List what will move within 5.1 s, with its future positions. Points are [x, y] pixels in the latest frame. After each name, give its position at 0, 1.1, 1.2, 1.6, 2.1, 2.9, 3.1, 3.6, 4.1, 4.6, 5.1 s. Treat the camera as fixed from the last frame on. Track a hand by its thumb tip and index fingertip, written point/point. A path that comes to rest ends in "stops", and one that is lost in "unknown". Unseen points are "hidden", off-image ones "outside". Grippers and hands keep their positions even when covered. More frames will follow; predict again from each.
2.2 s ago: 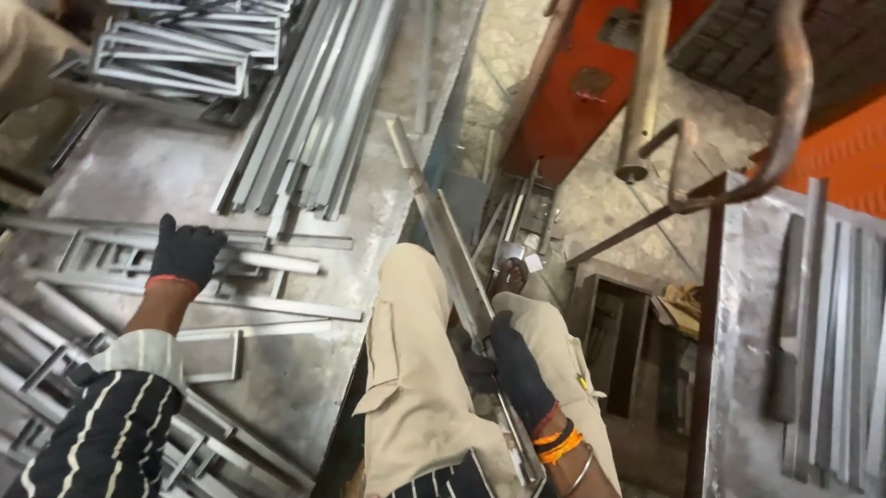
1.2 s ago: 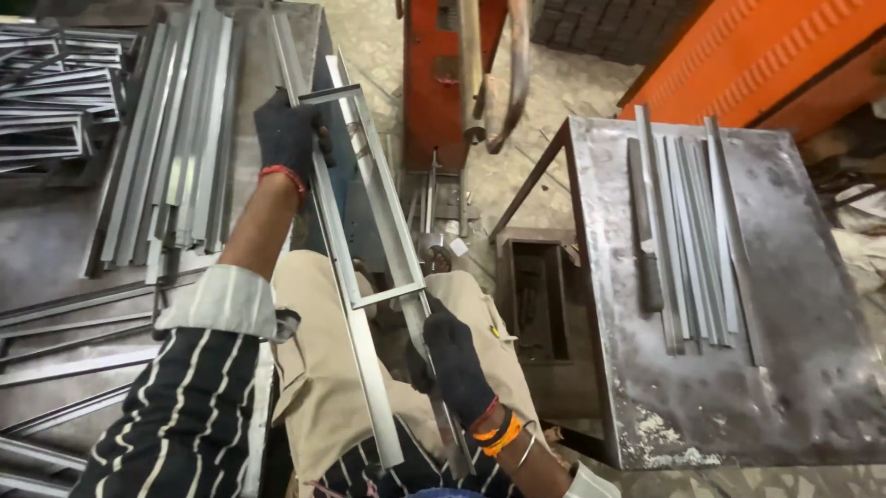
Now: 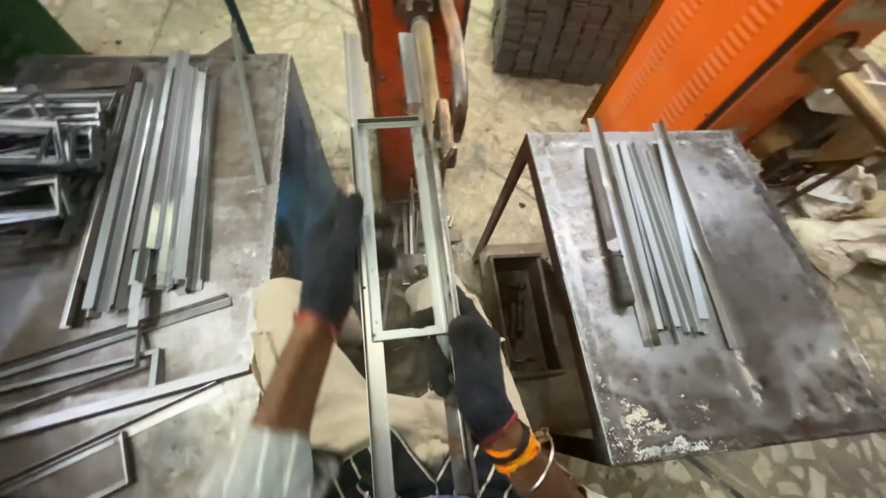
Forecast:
flat metal jig plate with thin rod: [438, 235] [471, 223] [470, 202] [464, 194] [459, 112] [450, 236] [449, 260] [422, 233] [359, 234] [333, 286] [309, 299]
long steel angle strip: [438, 263] [469, 246] [469, 225] [461, 211] [456, 142] [445, 272] [444, 288] [420, 263] [359, 242] [198, 270] [28, 485]
rectangular steel frame with long rail: [397, 228] [435, 212] [435, 188] [429, 174] [428, 106] [415, 224] [414, 252] [389, 227] [323, 229] [168, 269] outside
left hand: [356, 202]/[364, 205] [421, 218]/[394, 172] [421, 194]/[396, 153] [410, 173]/[416, 182] [410, 93]/[415, 99] [393, 235]/[403, 242] [392, 257]/[400, 259] [363, 240]/[368, 250] [307, 245]/[313, 232] [152, 286]/[153, 290] outside
right hand: [455, 317]/[424, 316] [480, 302]/[462, 323] [481, 280]/[459, 285] [468, 250]/[466, 226] [464, 163]/[465, 168] [440, 326]/[437, 297] [436, 352]/[435, 322] [416, 301]/[411, 289] [365, 275]/[387, 288] [345, 322]/[342, 320] [321, 321]/[309, 312]

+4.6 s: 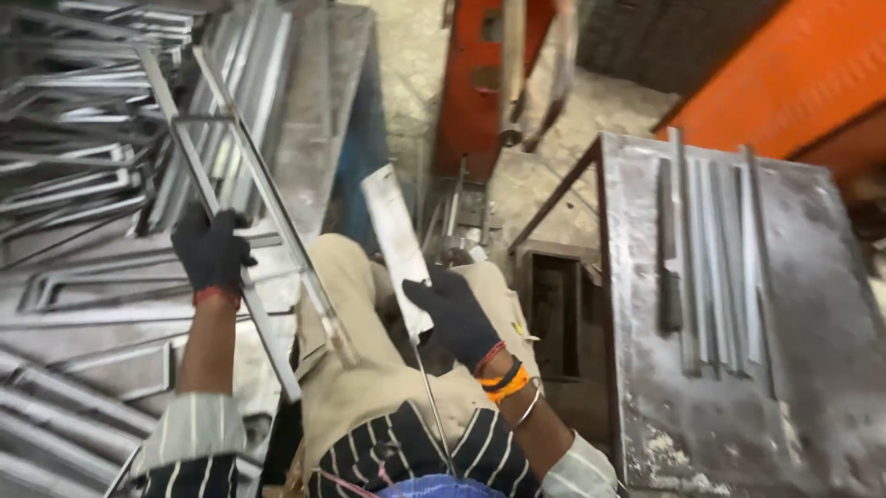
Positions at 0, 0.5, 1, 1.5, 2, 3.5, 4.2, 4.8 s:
flat metal jig plate with thin rod: [399, 252] [372, 259] [399, 241] [419, 256] [422, 254] [458, 148] [404, 231] [386, 247]
long steel angle strip: [273, 208] [84, 369] [64, 342] stops
rectangular steel frame with long rail: [242, 201] [36, 389] [71, 386] stops
long steel angle strip: hidden hidden hidden hidden hidden [443, 127] [398, 252] [388, 281]
long steel angle strip: hidden hidden hidden [268, 109] [282, 119] [283, 155] stops
left hand: [228, 213]/[228, 217] [27, 398]/[18, 413] [232, 266]/[227, 266] [263, 207]/[258, 206] [274, 224]/[265, 226] [439, 291]/[435, 279] [379, 190]/[395, 187] [330, 228]/[336, 238]
right hand: [404, 290]/[399, 288] [380, 284]/[368, 272] [403, 278]/[394, 259] [423, 285]/[420, 267] [424, 285]/[420, 269] [443, 179]/[460, 165] [423, 278]/[425, 261] [434, 287]/[400, 326]

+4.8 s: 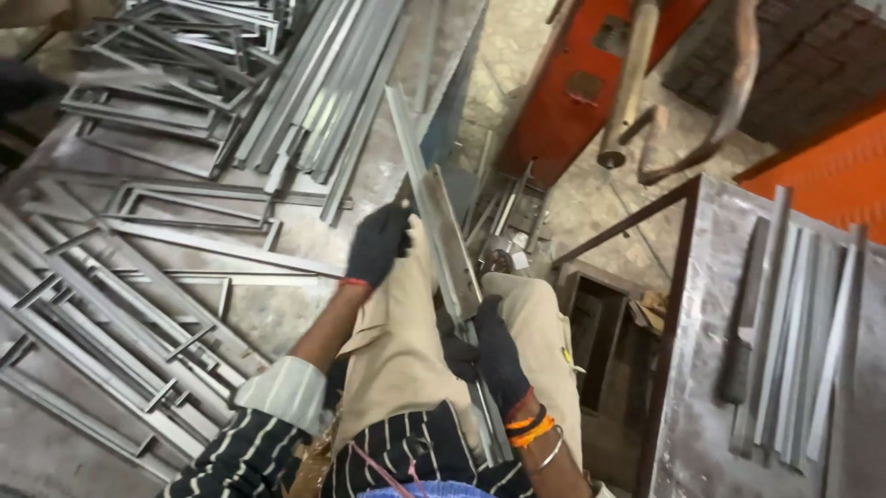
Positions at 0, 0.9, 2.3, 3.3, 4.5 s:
flat metal jig plate with thin rod: [451, 242] [456, 250] [511, 218] [654, 252] [698, 147]
rectangular steel frame with long rail: [201, 224] [201, 239] [485, 212] [671, 234] [725, 108]
long steel angle strip: [446, 277] [455, 287] [504, 255] [637, 279] [678, 175]
left hand: [396, 209]/[398, 219] [244, 222]/[253, 209] [465, 127]/[469, 90] [592, 225]/[603, 163] [624, 133]/[627, 112]
right hand: [491, 294]/[448, 325] [495, 293]/[452, 328] [516, 311]/[511, 292] [637, 334]/[579, 358] [682, 208]/[641, 221]

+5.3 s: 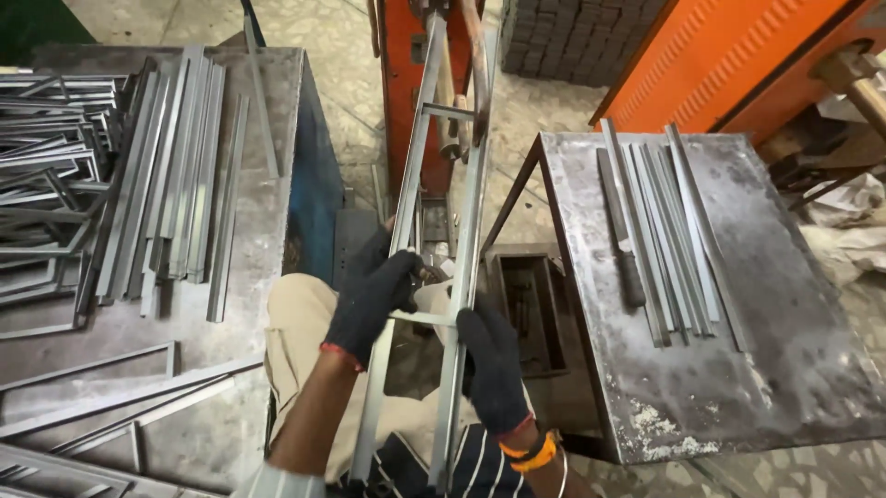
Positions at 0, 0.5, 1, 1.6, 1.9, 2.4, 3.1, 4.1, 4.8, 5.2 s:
flat metal jig plate with thin rod: [471, 221] [472, 237] [325, 309] [261, 364] [291, 314] [366, 249] [382, 250] [379, 192] [284, 279] [294, 292]
rectangular steel frame with long rail: [435, 214] [431, 229] [158, 263] outside outside outside hidden hidden hidden hidden
long steel angle strip: [465, 263] [469, 265] [277, 259] [25, 484] outside hidden hidden hidden hidden hidden
rectangular steel frame with long rail: [90, 450] [90, 450] [90, 450] [90, 450] [90, 450] [90, 450] [90, 450] [90, 450] [90, 450] [31, 486]
long steel angle strip: [228, 208] [228, 208] [228, 208] [228, 208] [228, 208] [228, 208] [293, 220] [374, 210] [302, 304] [312, 324]
left hand: [409, 249]/[404, 209] [409, 270]/[407, 230] [232, 281]/[226, 271] outside outside [209, 277]/[205, 278] [308, 229]/[304, 223] [341, 190]/[362, 199] [243, 255]/[273, 266] [105, 431]/[95, 422]
right hand: [468, 325]/[466, 303] [472, 333]/[466, 309] [318, 302]/[350, 304] [285, 374]/[317, 396] [308, 330]/[317, 352] [380, 282]/[370, 273] [382, 275]/[379, 265] [383, 229]/[399, 205] [347, 305]/[325, 359] [351, 314]/[335, 363]

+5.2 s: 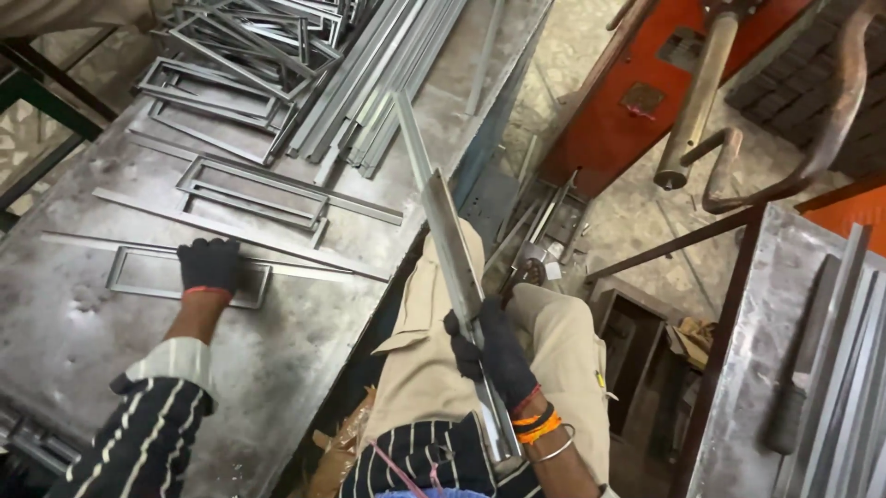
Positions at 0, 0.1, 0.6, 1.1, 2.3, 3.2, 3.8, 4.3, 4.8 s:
flat metal jig plate with thin rod: [453, 245] [459, 243] [491, 231] [518, 214] [699, 279] [722, 244] [762, 169] [668, 282] [647, 305]
rectangular steel frame with long rail: [188, 275] [188, 287] [277, 167] [497, 196] [739, 258] [755, 201] [775, 127] [676, 260] [652, 286]
long steel angle strip: [454, 284] [460, 284] [481, 262] [515, 259] [703, 313] [737, 264] [756, 196] [674, 324] [659, 343]
left hand: [243, 263]/[241, 251] [232, 267]/[234, 260] [251, 124]/[230, 80] [472, 130]/[461, 94] [645, 239]/[656, 188] [653, 221]/[662, 218] [683, 149]/[685, 153] [598, 265]/[614, 253] [578, 295]/[586, 297]
right hand: [489, 294]/[452, 328] [495, 293]/[455, 327] [519, 285]/[473, 314] [529, 312]/[496, 321] [659, 363]/[610, 374] [696, 310]/[641, 322] [744, 226]/[700, 245] [613, 364]/[608, 337] [583, 386]/[583, 353]

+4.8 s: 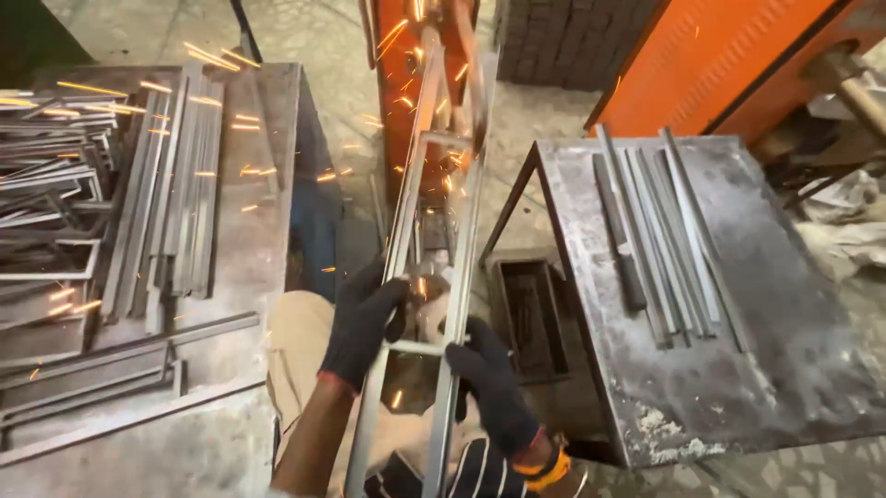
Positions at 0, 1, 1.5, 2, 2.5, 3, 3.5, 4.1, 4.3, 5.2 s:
flat metal jig plate with thin rod: [464, 256] [319, 269] [288, 291] [273, 283] [308, 258] [314, 250] [312, 252] [337, 184] [330, 219] [301, 252]
rectangular steel frame with long rail: [429, 245] [104, 305] outside outside stops
long steel angle strip: [460, 284] [140, 287] [45, 470] outside stops
long steel angle strip: hidden hidden hidden hidden [186, 161] [209, 189] [262, 200] [330, 191] [324, 225] [305, 282]
left hand: [403, 281]/[412, 279] [116, 331]/[111, 329] outside [173, 331]/[166, 328] [198, 265]/[196, 265] [233, 291]/[222, 281] [282, 238]/[293, 239] [325, 263]/[340, 267] [304, 206]/[323, 206] [271, 218]/[298, 225]
right hand: [453, 348]/[446, 322] [338, 307]/[319, 291] [294, 314]/[285, 300] [275, 302]/[269, 292] [303, 275]/[299, 268] [311, 266]/[305, 264] [315, 272]/[320, 263] [333, 208]/[346, 188] [329, 241]/[341, 221] [353, 278]/[315, 326]

